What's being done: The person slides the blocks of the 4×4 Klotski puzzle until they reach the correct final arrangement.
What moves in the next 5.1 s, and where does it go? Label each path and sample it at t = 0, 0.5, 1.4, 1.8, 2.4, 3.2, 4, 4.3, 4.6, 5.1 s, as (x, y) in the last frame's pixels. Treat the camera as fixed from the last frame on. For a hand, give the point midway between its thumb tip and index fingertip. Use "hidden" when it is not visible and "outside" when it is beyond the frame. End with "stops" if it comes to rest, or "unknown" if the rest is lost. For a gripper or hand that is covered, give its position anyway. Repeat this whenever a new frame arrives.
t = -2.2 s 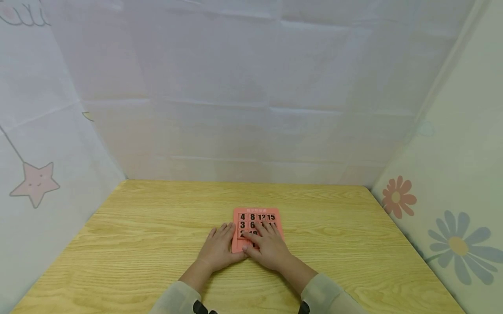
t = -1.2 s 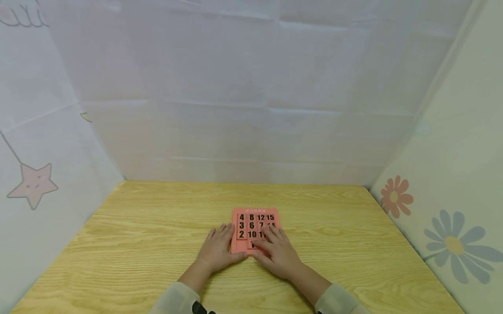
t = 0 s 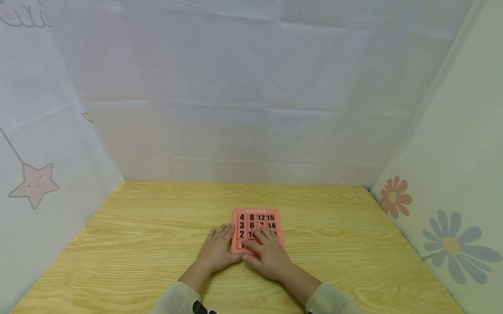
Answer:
pink number 5 tile: hidden hidden (263, 245) (262, 245) (256, 244) stops
right hand: (236, 249) (237, 250) (255, 248) (253, 249) (248, 249) (245, 249) (264, 247) (266, 248) (264, 248) (257, 249)

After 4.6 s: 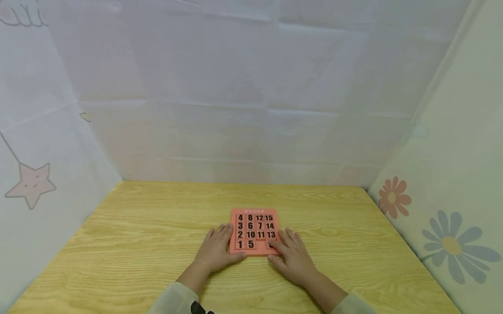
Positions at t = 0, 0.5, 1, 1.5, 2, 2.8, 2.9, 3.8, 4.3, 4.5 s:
pink number 13 tile: (270, 235) (270, 235) (270, 235) (270, 235) (270, 235) (270, 238) (270, 239) (272, 245) stops
right hand: (262, 249) (256, 249) (252, 249) (255, 245) (261, 239) (261, 240) (261, 241) (263, 249) (264, 244) (264, 239)

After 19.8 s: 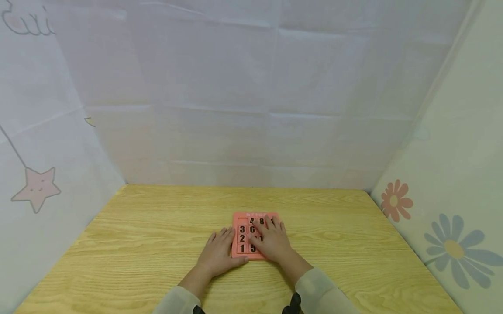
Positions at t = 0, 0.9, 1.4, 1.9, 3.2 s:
right hand: (244, 229) (236, 236) stops

